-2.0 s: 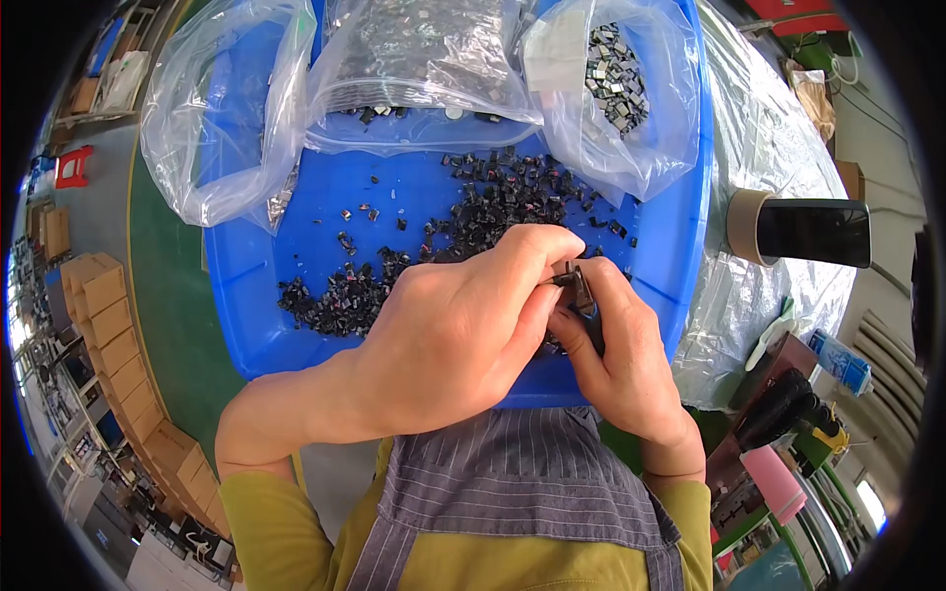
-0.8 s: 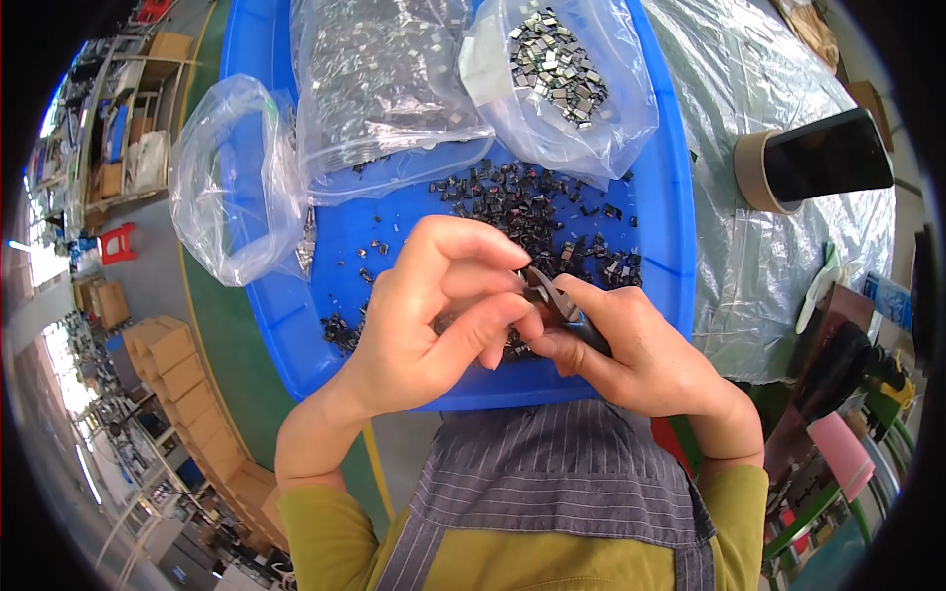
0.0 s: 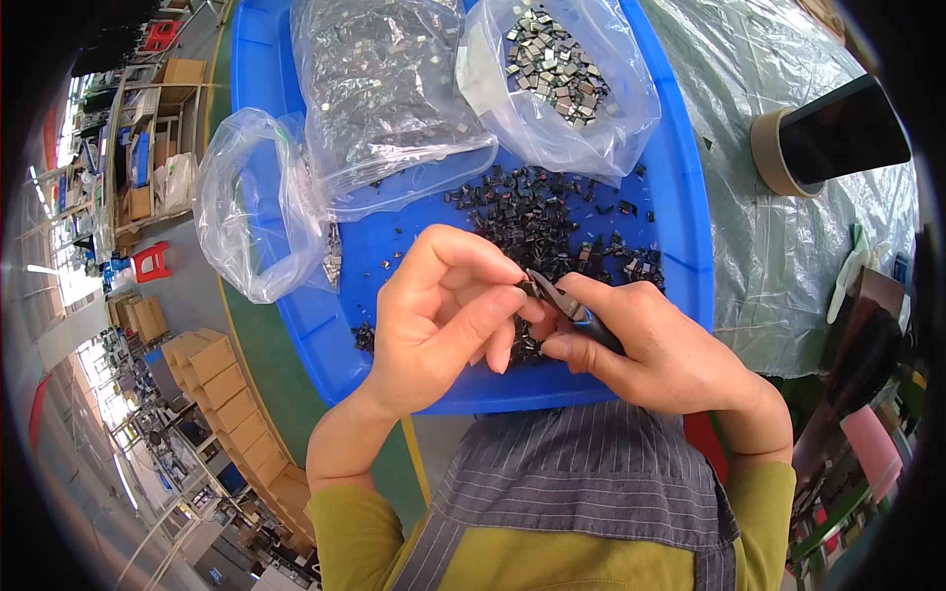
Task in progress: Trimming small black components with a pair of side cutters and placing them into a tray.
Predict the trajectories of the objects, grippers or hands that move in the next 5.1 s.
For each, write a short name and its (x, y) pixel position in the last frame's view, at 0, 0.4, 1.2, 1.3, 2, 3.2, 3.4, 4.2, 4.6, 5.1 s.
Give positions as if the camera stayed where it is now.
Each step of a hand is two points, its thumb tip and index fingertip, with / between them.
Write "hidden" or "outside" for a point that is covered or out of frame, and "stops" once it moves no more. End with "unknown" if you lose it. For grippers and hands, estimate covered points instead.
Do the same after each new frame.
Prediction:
side cutters with black and blue handles: (578, 313) (577, 316) (588, 315) (585, 314) (582, 321) (571, 292) (572, 299) (568, 298) (570, 322) (572, 304)
small black component: (526, 285) (526, 287) (542, 287) (538, 287) (533, 296) (508, 292) stops
left hand: (508, 295)/(498, 266) (506, 292)/(498, 269) (525, 295)/(533, 269) (525, 295)/(528, 270) (514, 297)/(552, 256) (501, 305)/(506, 254) (505, 310)/(510, 258) (503, 309)/(510, 263) (499, 305)/(515, 267) (502, 307)/(510, 260)
right hand: (555, 346)/(558, 321) (552, 352)/(553, 326) (557, 351)/(561, 317) (556, 352)/(560, 317) (553, 350)/(558, 315) (594, 305)/(563, 251) (594, 311)/(565, 266) (587, 318)/(568, 279) (561, 347)/(559, 318) (568, 323)/(563, 289)

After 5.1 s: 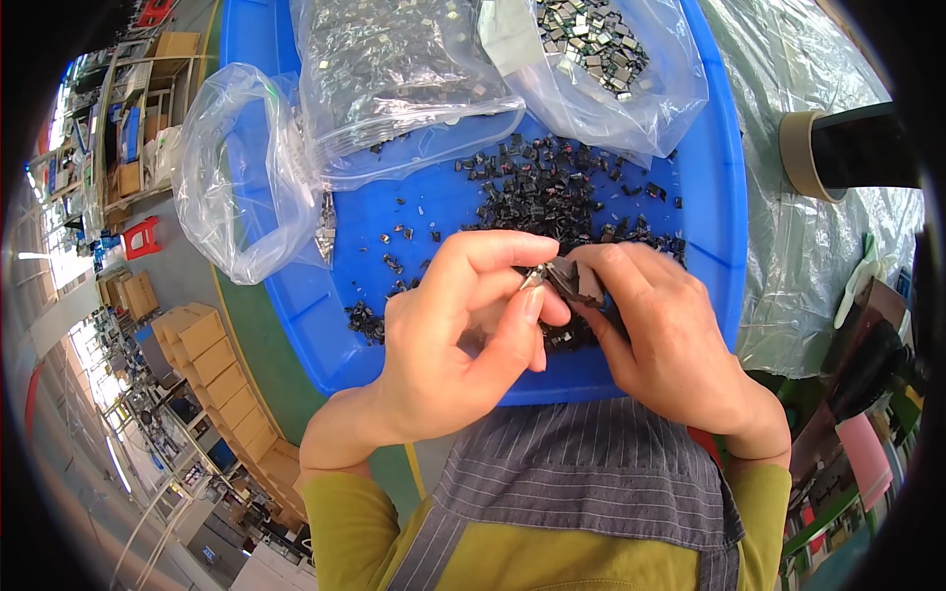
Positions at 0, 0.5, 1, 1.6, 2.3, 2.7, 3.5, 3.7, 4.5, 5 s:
side cutters with black and blue handles: (594, 291) (589, 284) (587, 308) (579, 268) (661, 221) (612, 268) (584, 307) (594, 317) (591, 312) (593, 320)
left hand: (525, 293)/(536, 240) (518, 289)/(529, 245) (523, 290)/(533, 247) (525, 280)/(536, 229) (556, 226)/(555, 211) (560, 231)/(559, 227) (506, 265)/(514, 250) (519, 274)/(518, 264) (516, 284)/(513, 265) (545, 303)/(526, 273)
right hand: (588, 311)/(587, 274) (611, 298)/(588, 251) (596, 318)/(580, 279) (585, 286)/(574, 246) (618, 249)/(603, 228) (579, 294)/(557, 263) (549, 342)/(552, 309) (560, 351)/(565, 322) (558, 341)/(567, 309) (561, 353)/(562, 312)

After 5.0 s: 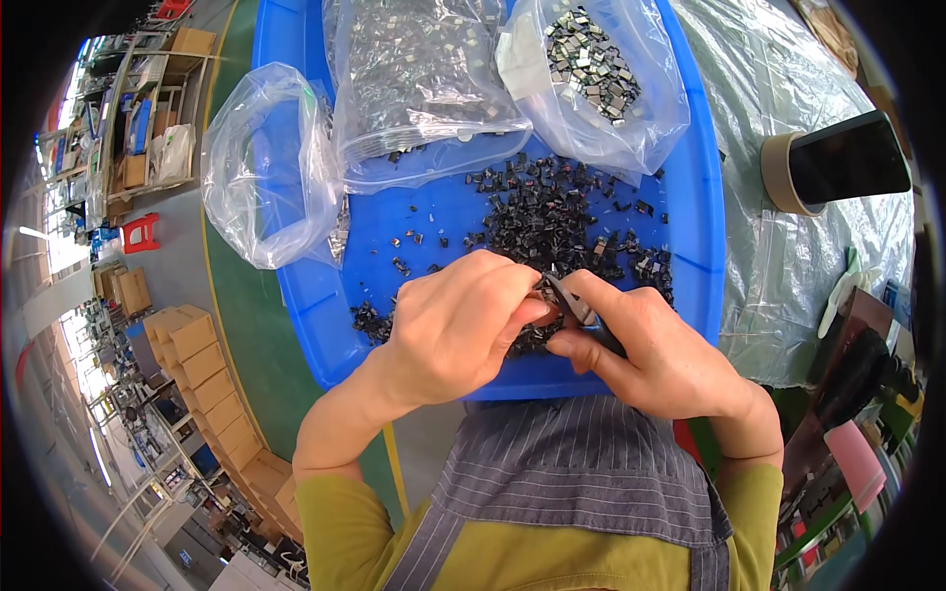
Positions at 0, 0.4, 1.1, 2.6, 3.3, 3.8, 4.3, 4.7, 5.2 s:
side cutters with black and blue handles: (587, 318) (596, 302) (604, 307) (623, 328) (641, 239) (614, 253) (603, 270) (592, 271) (606, 274)
small black component: hidden hidden hidden hidden (577, 241) (536, 233) (527, 225) (544, 235) (563, 247)
left hand: (545, 299)/(529, 271) (535, 297)/(537, 270) (531, 288)/(534, 282) (409, 134)/(406, 118) (567, 251)/(580, 226) (531, 249)/(532, 209) (498, 227)/(530, 198) (528, 249)/(520, 206) (548, 263)/(542, 227)
right hand: (557, 348)/(559, 311) (569, 328)/(573, 291) (577, 330)/(581, 298) (637, 331)/(625, 286) (609, 271)/(601, 245) (600, 273)/(579, 220) (589, 292)/(581, 245) (587, 299)/(579, 247) (587, 303)/(578, 240)

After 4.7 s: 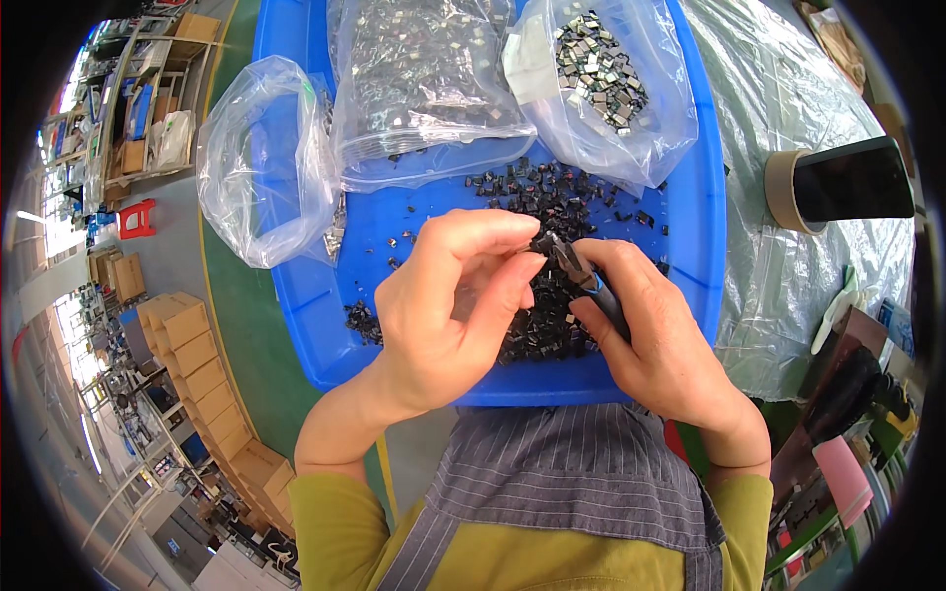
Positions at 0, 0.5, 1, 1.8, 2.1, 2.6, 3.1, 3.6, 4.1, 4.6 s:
side cutters with black and blue handles: (588, 281) (602, 285) (606, 284) (596, 304) (588, 316) (592, 313) (586, 315) stops
small black component: (542, 245) (561, 259) (566, 255) (551, 269) (548, 280) (541, 268) (544, 276) (547, 273) (550, 268) (549, 283)
left hand: (526, 258)/(520, 216) (545, 274)/(541, 237) (542, 270)/(543, 240) (541, 277)/(572, 250) (544, 282)/(544, 215) (525, 276)/(520, 235) (520, 270)/(513, 247) (527, 263)/(520, 245) (535, 276)/(533, 258) (531, 272)/(541, 225)
right hand: (582, 309)/(576, 257) (582, 313)/(576, 250) (585, 309)/(584, 252) (574, 330)/(589, 305) (573, 355)/(572, 324) (573, 356)/(568, 321) (570, 357)/(563, 316) (565, 356)/(568, 315) (567, 344)/(585, 312) (568, 347)/(577, 311)

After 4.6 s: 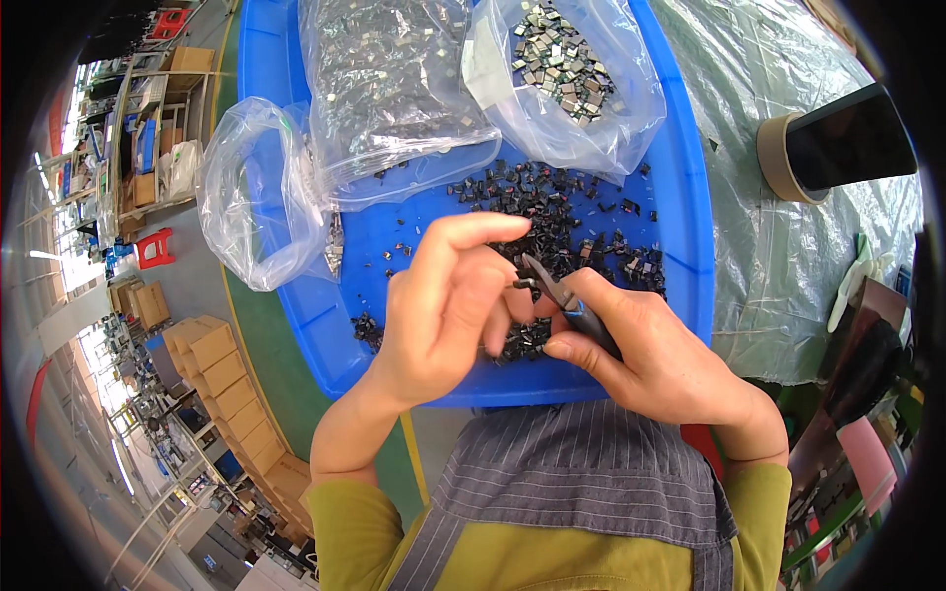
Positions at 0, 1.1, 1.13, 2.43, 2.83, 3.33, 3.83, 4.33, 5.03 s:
left hand: (505, 274)/(512, 225) (506, 291)/(528, 217) (507, 292)/(527, 217) (521, 282)/(513, 296) (521, 286)/(518, 295) (511, 286)/(512, 272) (509, 293)/(509, 288) (516, 287)/(511, 286) (518, 288)/(506, 272)
right hand: (555, 346)/(565, 308) (565, 368)/(548, 328) (566, 369)/(548, 329) (558, 359)/(557, 321) (556, 371)/(555, 326) (561, 358)/(566, 321) (558, 364)/(547, 318) (560, 358)/(561, 323) (566, 351)/(558, 309)

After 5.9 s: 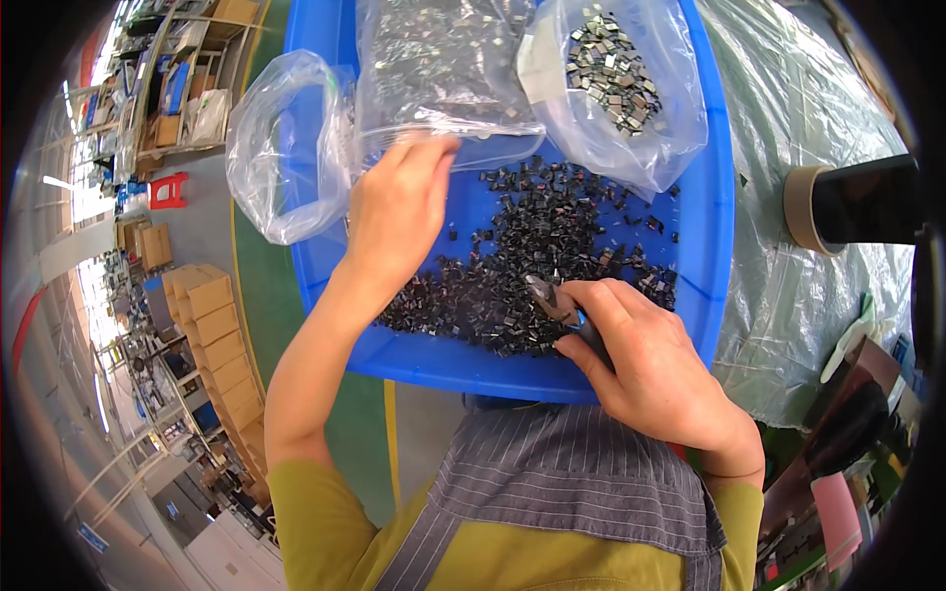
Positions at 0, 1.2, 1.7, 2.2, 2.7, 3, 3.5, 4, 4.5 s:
side cutters with black and blue handles: (573, 316) (641, 275) (648, 245) (670, 221) (652, 244) (672, 220) (677, 230) (682, 245) (611, 307)
left hand: (443, 161)/(452, 145) (497, 209)/(499, 199) (524, 210)/(535, 199) (560, 425)/(584, 414) (562, 363)/(571, 352) (580, 349)/(588, 338) (582, 332)/(597, 317) (571, 348)/(574, 342) (507, 284)/(549, 236)
right hand: (571, 343)/(569, 295) (603, 291)/(607, 246) (610, 276)/(606, 226) (633, 221)/(631, 183) (621, 241)/(615, 192) (627, 253)/(618, 196) (631, 267)/(625, 220) (633, 281)/(623, 223) (585, 325)/(578, 263)

